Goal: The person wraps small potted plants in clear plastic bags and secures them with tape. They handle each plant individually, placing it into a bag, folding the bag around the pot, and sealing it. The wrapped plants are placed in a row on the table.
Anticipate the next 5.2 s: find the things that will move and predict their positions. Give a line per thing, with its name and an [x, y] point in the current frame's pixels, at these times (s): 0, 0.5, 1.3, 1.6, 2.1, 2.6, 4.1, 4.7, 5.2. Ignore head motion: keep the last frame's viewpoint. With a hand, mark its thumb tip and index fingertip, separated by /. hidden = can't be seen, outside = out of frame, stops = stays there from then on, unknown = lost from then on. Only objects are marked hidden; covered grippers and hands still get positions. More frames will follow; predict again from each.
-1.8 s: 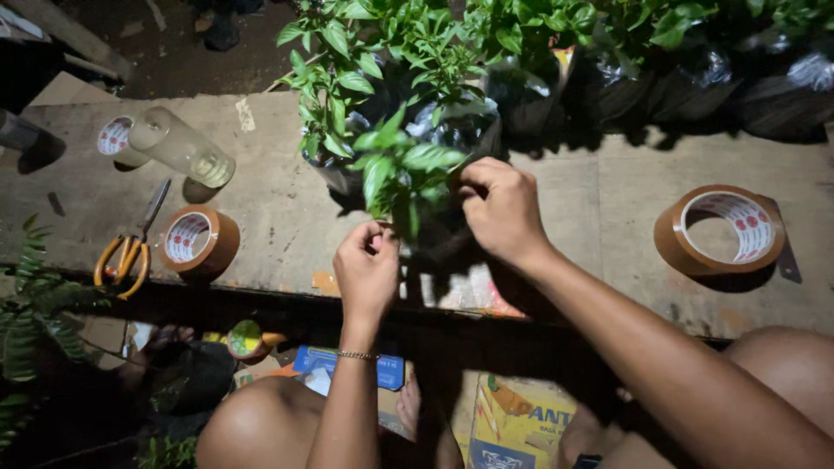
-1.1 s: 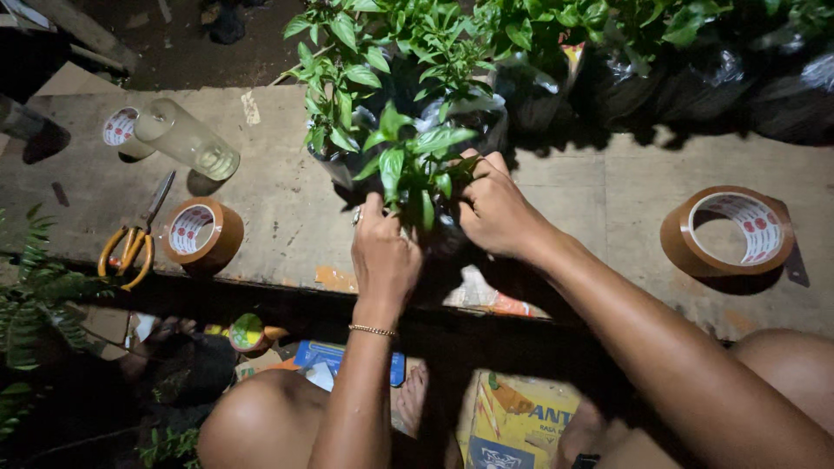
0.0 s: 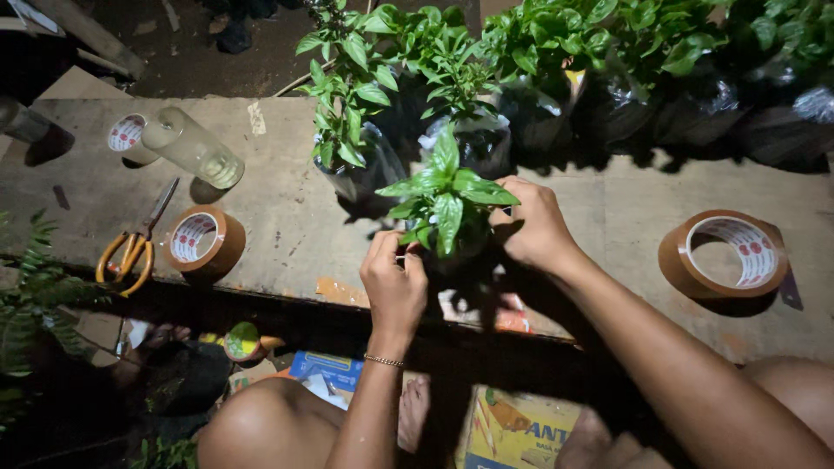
leafy seedling in plastic-wrapped pot: [451, 211] [457, 202] [289, 194] [284, 183] stops
left hand: [409, 251]/[410, 242] [430, 261]/[421, 239] [342, 198]/[330, 200] [313, 232]/[309, 239] [500, 284]/[479, 287] [646, 270]/[657, 225] [547, 276]/[519, 246] [507, 239]/[473, 223] [450, 224]/[414, 215]
right hand: [494, 205]/[482, 192] [489, 218]/[469, 189] [442, 305]/[429, 256] [442, 309]/[426, 266] [467, 282]/[470, 284] [753, 212]/[756, 180] [713, 148]/[746, 95] [586, 141]/[594, 106] [502, 191]/[497, 159]

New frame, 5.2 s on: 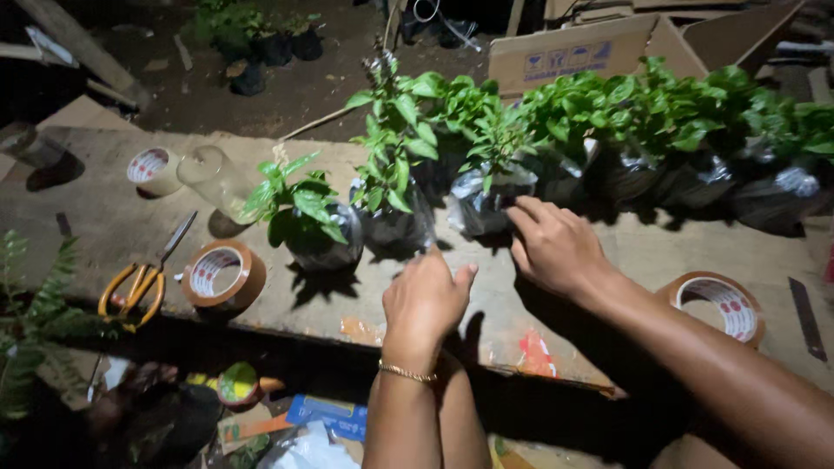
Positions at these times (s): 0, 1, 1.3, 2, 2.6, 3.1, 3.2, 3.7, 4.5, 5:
left hand: [472, 269]/[434, 258] [379, 255]/[371, 249] [364, 258]/[356, 257] [325, 270]/[322, 266] [346, 378]/[340, 366] outside outside [300, 468]/outside outside outside
right hand: [519, 240]/[515, 210] [431, 221]/[442, 166] [423, 243]/[431, 189] [362, 280]/[344, 239] [339, 334]/[319, 314] outside outside [330, 450]/outside [330, 460]/outside [335, 455]/outside

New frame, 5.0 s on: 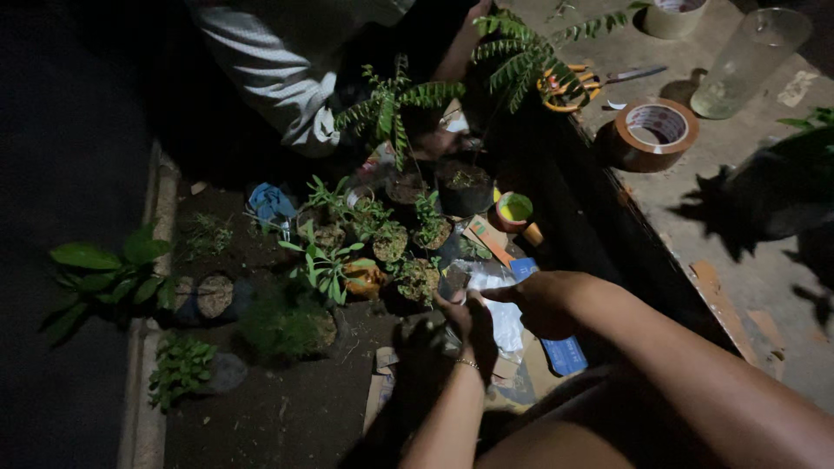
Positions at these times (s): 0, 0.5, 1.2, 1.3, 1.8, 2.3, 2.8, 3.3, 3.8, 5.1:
bunch of small herbs in black polybags: [412, 251] [412, 251] [412, 251] [412, 251] [412, 251] [412, 254] [413, 256] [412, 269] [465, 280] outside
long-leaved plant in orange-brown pot: [352, 276] [352, 276] [349, 272] [342, 269] [332, 275] [328, 277] [329, 282] [324, 275] [356, 242] [740, 139]
left hand: [470, 293]/[436, 283] [454, 324]/[437, 275] [373, 270]/[372, 260] [381, 265]/[383, 252] [403, 266]/[406, 233] [416, 266]/[425, 254] [411, 267]/[412, 256] [410, 285]/[414, 272] [440, 292]/[451, 273] [755, 236]/[798, 230]
right hand: [534, 316]/[481, 291] [533, 318]/[506, 284] [550, 325]/[520, 291] [566, 333]/[519, 295] [586, 343]/[524, 298] [563, 340]/[520, 300] [585, 337]/[551, 298] [619, 360]/[600, 324] [587, 350]/[594, 308] outside

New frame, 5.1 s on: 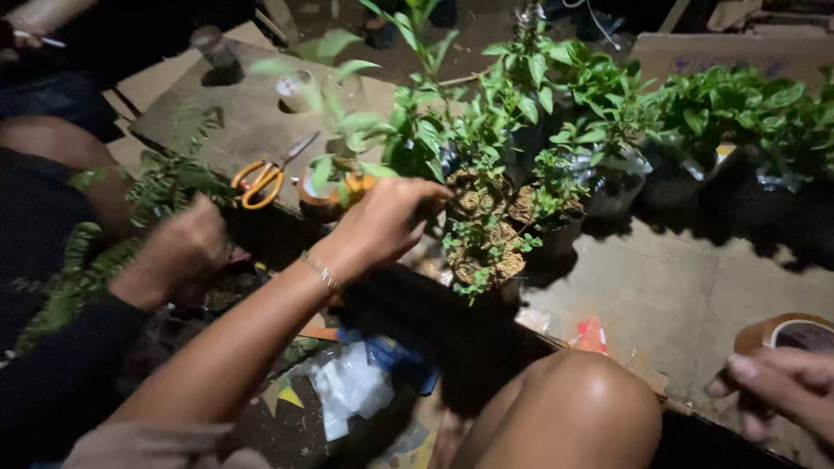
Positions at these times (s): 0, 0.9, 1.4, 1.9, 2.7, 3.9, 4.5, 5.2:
long-leaved plant in orange-brown pot: [349, 176] [361, 196] stops
clear pack of plastic bags: [349, 384] [349, 384] [349, 384] [349, 384] [349, 384] [384, 342] [687, 383] [705, 269]
left hand: [429, 215]/[445, 196] [375, 254]/[354, 253] [624, 400]/[615, 359] [615, 365]/[603, 364] [426, 364]/[419, 327] [367, 338]/[371, 325] [610, 367]/[612, 336] [673, 314]/[692, 303]
right hand: [737, 367]/[731, 377] outside [635, 419]/[640, 420] outside [485, 402]/[480, 397] [431, 348]/[422, 326] [696, 358]/[694, 349] [664, 325]/[648, 338]

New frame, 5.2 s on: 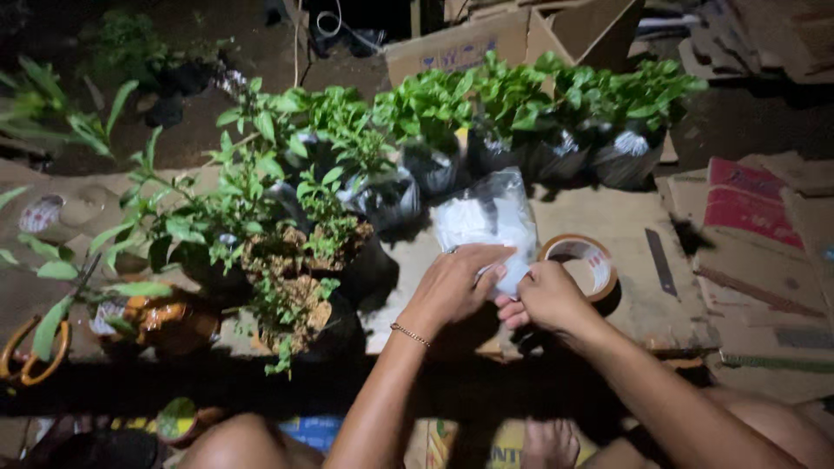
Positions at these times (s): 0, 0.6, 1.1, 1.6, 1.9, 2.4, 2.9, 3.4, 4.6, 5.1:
clear pack of plastic bags: [487, 232] [476, 241] [454, 231] stops
thin translucent plastic bag: hidden [509, 307] [571, 293] [493, 278] [482, 292] [459, 316] [466, 299] [533, 320] [609, 220] [629, 210]
thin translucent plastic bag: hidden hidden hidden hidden hidden hidden hidden hidden [409, 296] [391, 321]
left hand: [499, 270]/[509, 254] [476, 269]/[479, 241] [463, 315]/[469, 345] [472, 316]/[463, 288] [451, 304]/[470, 318] [457, 317]/[474, 334] [454, 315]/[468, 299] [403, 307]/[435, 325] [411, 267]/[411, 249] [507, 245]/[470, 210]
right hand: [507, 276]/[503, 293] [526, 319]/[526, 326] [605, 266]/[606, 285] [529, 300]/[526, 290] [525, 291]/[520, 273] [497, 336]/[497, 329] [516, 320]/[510, 309] [585, 274]/[579, 262] [658, 186]/[645, 183] [646, 188]/[643, 184]

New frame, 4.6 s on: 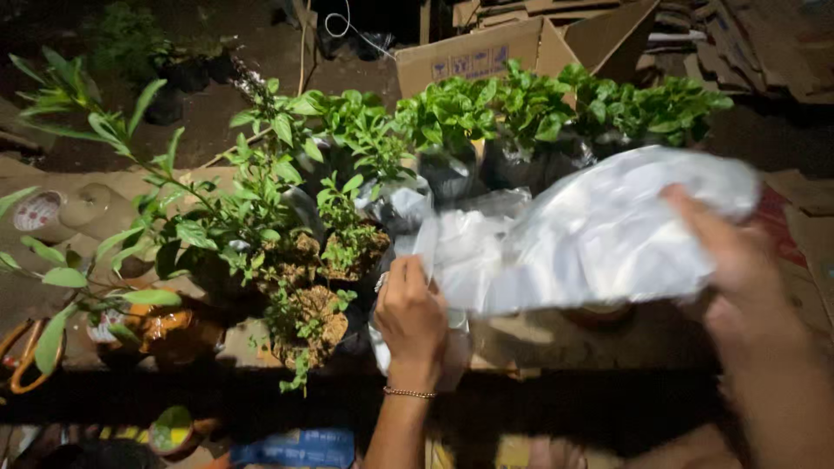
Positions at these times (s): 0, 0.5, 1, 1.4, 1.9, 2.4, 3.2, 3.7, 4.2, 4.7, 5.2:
clear pack of plastic bags: [476, 241] [476, 241] [476, 241] [476, 241] [476, 241] [476, 241] [476, 241] [476, 241] [479, 241] [523, 160] [577, 223]
thin translucent plastic bag: [625, 234] [646, 225] [573, 251] [555, 250] [463, 259] [434, 261] [284, 424] [627, 279] [654, 236] [575, 217] [630, 240]
thin translucent plastic bag: [420, 306] [409, 337] stops
left hand: [422, 276]/[423, 258] [530, 259]/[496, 223] [499, 238]/[505, 254] [584, 303]/[573, 289] [522, 274]/[505, 269] [401, 264]/[399, 248] [311, 390]/[307, 369] [614, 348]/[613, 300] [487, 262]/[487, 267] [528, 178]/[542, 157] [621, 282]/[605, 236]
right hand: [677, 202]/[663, 198] [665, 204]/[661, 199] [612, 226]/[599, 217] [565, 237]/[567, 228] [504, 249]/[488, 232] [509, 207]/[510, 221] [456, 266]/[440, 226] [640, 260]/[606, 222] [695, 235]/[663, 205] [565, 231]/[570, 212] [588, 273]/[584, 254]

